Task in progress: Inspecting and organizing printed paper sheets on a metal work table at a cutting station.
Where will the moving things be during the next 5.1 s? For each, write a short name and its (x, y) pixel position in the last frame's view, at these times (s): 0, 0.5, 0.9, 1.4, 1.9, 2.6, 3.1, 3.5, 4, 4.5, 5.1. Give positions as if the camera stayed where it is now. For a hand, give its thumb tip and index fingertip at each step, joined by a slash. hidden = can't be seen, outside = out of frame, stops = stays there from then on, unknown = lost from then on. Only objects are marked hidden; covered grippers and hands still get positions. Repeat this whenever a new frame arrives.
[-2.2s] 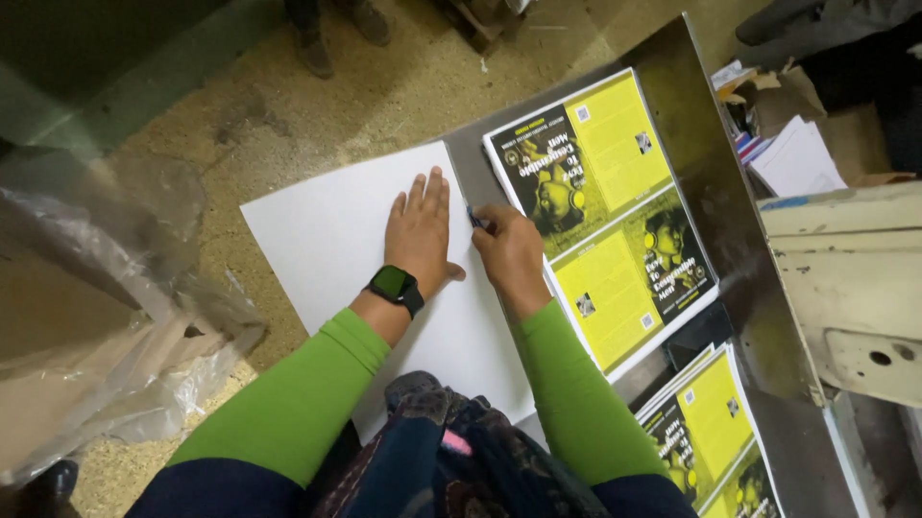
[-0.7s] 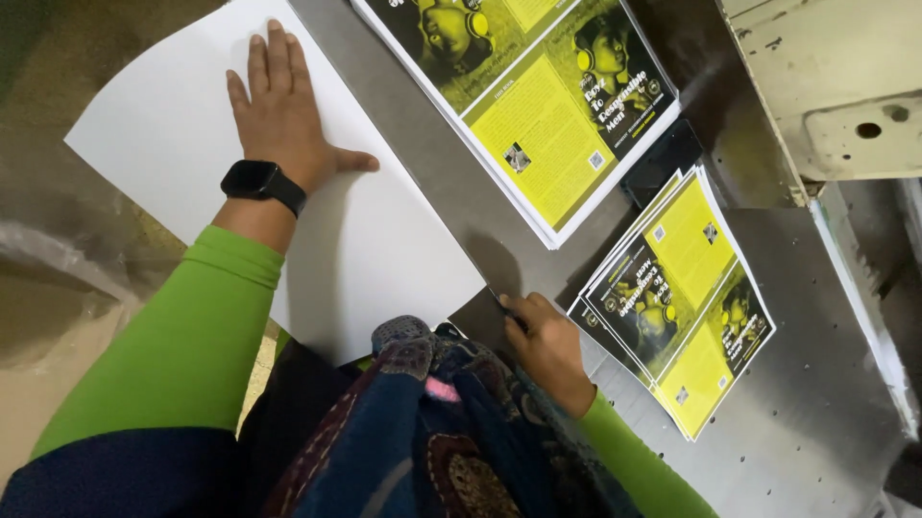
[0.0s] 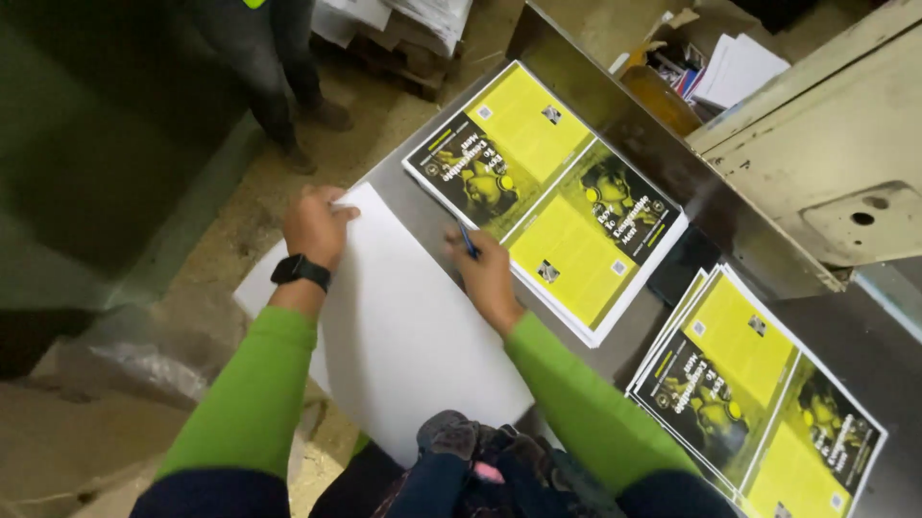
blue craft knife: (470, 243) (446, 226) (563, 344) outside (481, 395) (447, 257) (414, 228) (411, 226) (413, 232) (472, 296) (529, 366)
yellow and black printed sheet with white back: (386, 324) (398, 305) (340, 301) (344, 313) (347, 363) (394, 319) (377, 309) (378, 308) (379, 307) (384, 307) (393, 311)
left hand: (359, 212)/(342, 196) (316, 186)/(315, 179) (210, 176)/(209, 166) (209, 226)/(200, 221) (183, 368)/(184, 367) (424, 305)/(400, 237) (423, 304)/(396, 236) stops
right hand: (445, 250)/(448, 239) (418, 241)/(425, 233) (543, 355)/(542, 356) outside (504, 399)/(478, 364) (437, 263)/(442, 247) (403, 235)/(404, 224) (401, 233)/(399, 222) (409, 240)/(408, 230) (467, 302)/(464, 291) (526, 371)/(523, 358)

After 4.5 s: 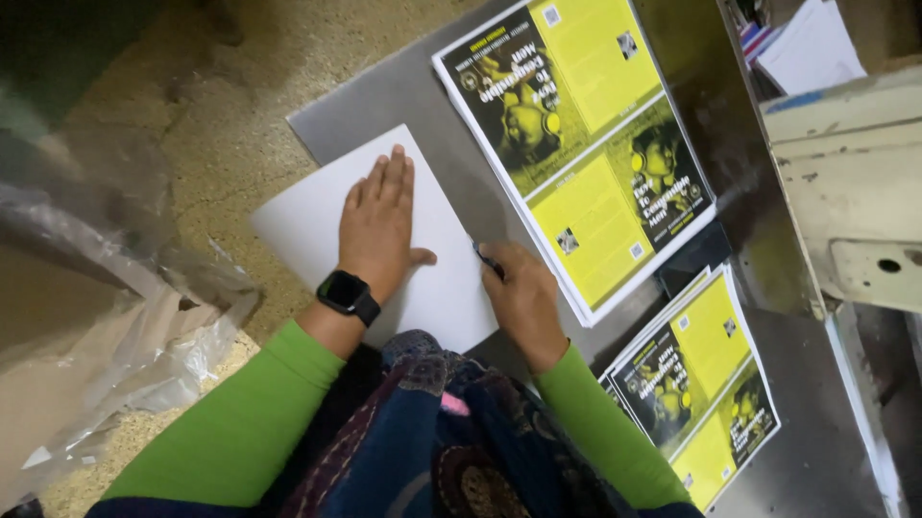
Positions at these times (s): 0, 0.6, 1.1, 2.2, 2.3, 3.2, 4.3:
blue craft knife: (490, 262) (530, 345) (526, 299) (554, 324) (573, 382) (559, 393) (434, 124)
yellow and black printed sheet with white back: (382, 252) (392, 259) (400, 261) (384, 242) (373, 233) (383, 264) (363, 249)
left hand: (433, 258)/(407, 166) (432, 258)/(406, 164) (399, 214)/(367, 142) (295, 138)/(283, 120) (256, 121)/(245, 104) (205, 218)/(185, 204) (415, 222)/(388, 123)
right hand: (484, 270)/(480, 253) (525, 349)/(525, 335) (517, 305)/(522, 291) (531, 342)/(538, 339) (560, 400)/(560, 402) (554, 398)/(552, 371) (432, 142)/(436, 117)

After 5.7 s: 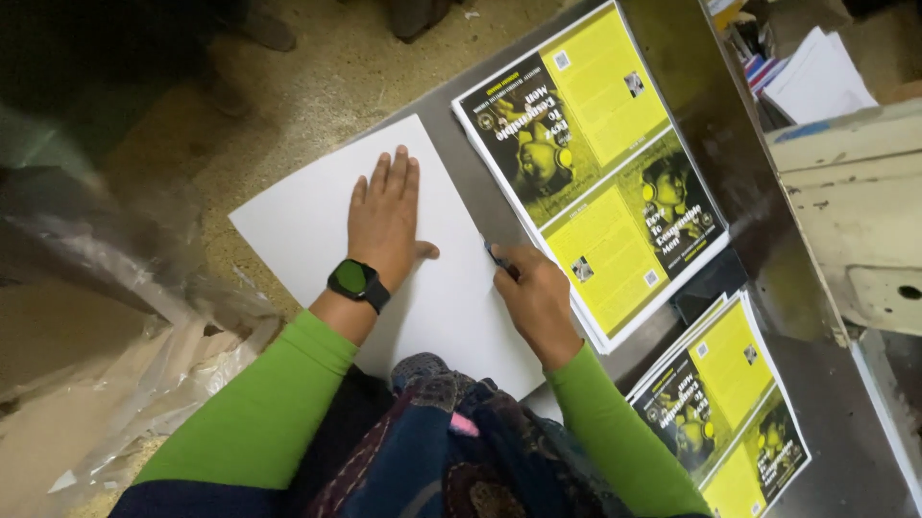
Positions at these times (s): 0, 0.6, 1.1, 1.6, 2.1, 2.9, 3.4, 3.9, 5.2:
blue craft knife: (501, 260) (574, 381) (566, 337) (530, 232) (611, 394) (639, 444) (619, 424) (748, 450) hidden
yellow and black printed sheet with white back: (392, 273) (395, 260) (383, 269) (437, 327) (387, 290) (335, 361) (299, 409) (611, 318) (758, 439)
left hand: (436, 253)/(412, 165) (425, 199)/(385, 144) (370, 193)/(337, 150) (414, 231)/(401, 224) (265, 160)/(265, 152) unknown
right hand: (498, 271)/(494, 253) (572, 389)/(563, 366) (563, 350)/(565, 337) (485, 252)/(492, 235) (583, 402)/(581, 397) (673, 420)/(609, 380) (630, 392)/(565, 401) (700, 439)/(719, 444) outside

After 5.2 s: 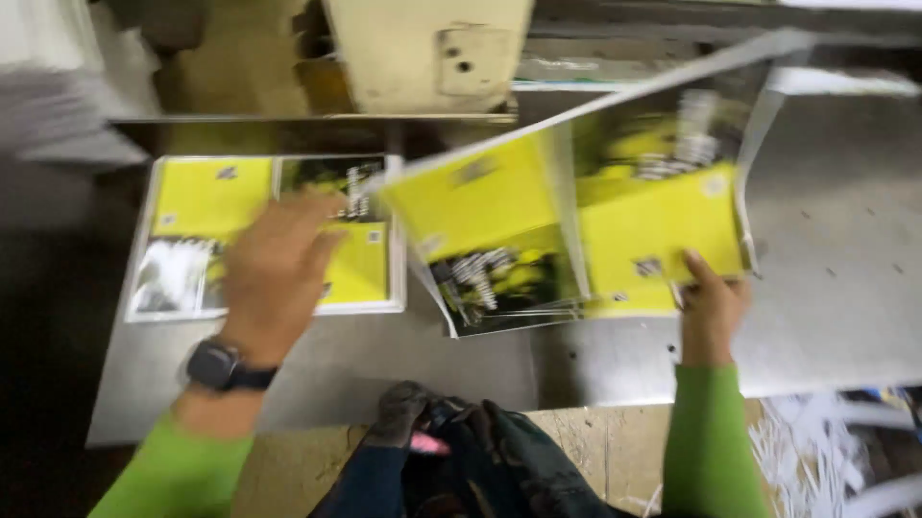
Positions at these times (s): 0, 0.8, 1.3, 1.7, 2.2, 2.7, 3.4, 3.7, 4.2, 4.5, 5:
blue craft knife: hidden hidden hidden (450, 275) (384, 301) (388, 341) (156, 361) (152, 361) (144, 366) (158, 364) (255, 359)
yellow and black printed sheet with white back: (565, 223) (574, 252) (549, 246) stops
yellow and black printed sheet with white back: (271, 230) (269, 229) (270, 245) (193, 280) (187, 413) (259, 438) (227, 458) (209, 454) (202, 459) stops
left hand: (343, 227)/(344, 206) (310, 307)/(328, 283) (317, 318)/(309, 313) (118, 406)/(86, 397) outside (222, 388)/(161, 374) (237, 421)/(176, 383) (229, 427)/(169, 389) (226, 429)/(168, 390) (227, 426)/(165, 391) (236, 415)/(160, 388)
right hand: (686, 243)/(705, 254) (662, 305)/(678, 313) (600, 269)/(600, 267) (422, 297)/(425, 272) (370, 314)/(368, 309) (378, 361)/(394, 338) (160, 368)/(148, 359) (158, 370)/(147, 361) (151, 374)/(145, 367) (166, 370)/(162, 364) (257, 366)/(252, 361)

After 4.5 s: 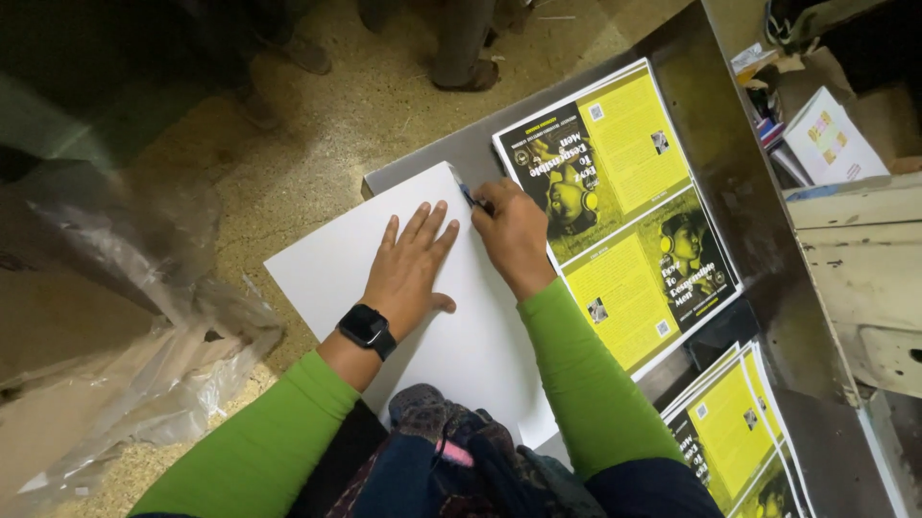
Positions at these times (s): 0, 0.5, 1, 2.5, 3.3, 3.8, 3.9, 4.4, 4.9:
blue craft knife: (474, 199) (527, 294) (572, 374) (472, 177) (619, 502) (646, 502) (652, 501) (683, 500) (647, 482)
yellow and black printed sheet with white back: (418, 309) (422, 309) (432, 300) (431, 335) (380, 263) (363, 271) (376, 274) (418, 309) (383, 300)
left hand: (453, 307)/(456, 224) (471, 313)/(460, 220) (486, 314)/(460, 210) (391, 222)/(380, 214) (236, 155)/(230, 152) (204, 262)/(189, 241) (223, 281)/(212, 249) (260, 307)/(253, 261) (224, 318)/(214, 270)
right hand: (475, 212)/(473, 200) (523, 303)/(519, 289) (568, 382)/(565, 366) (444, 191)/(452, 190) outside/(601, 515) outside outside (646, 508)/(658, 512) (619, 483)/(619, 469)

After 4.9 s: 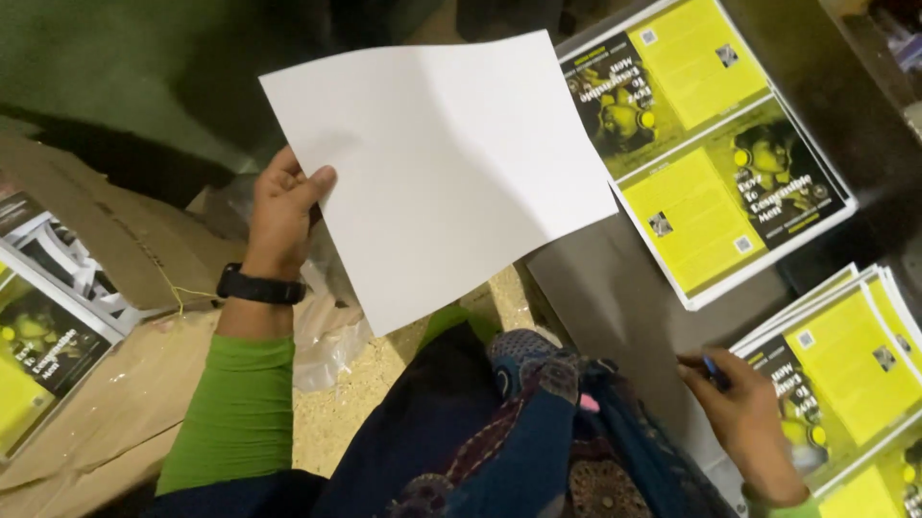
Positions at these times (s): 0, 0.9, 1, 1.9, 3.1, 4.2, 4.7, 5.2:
blue craft knife: (713, 371) hidden hidden outside outside outside outside outside
yellow and black printed sheet with white back: (439, 173) (644, 284) (662, 296) (729, 262) (878, 439) (885, 452) (856, 441) (831, 429)
left hand: (330, 172)/(325, 142) (533, 383)/(546, 374) (542, 385)/(573, 374) (572, 137)/(555, 110) (761, 328)/(771, 304) (747, 327)/(767, 305) (659, 275)/(700, 230) (684, 243)/(682, 241)
right hand: (681, 372)/(683, 361) (834, 338)/(795, 287) (843, 343)/(815, 293) (866, 462)/(870, 478) outside outside outside outside

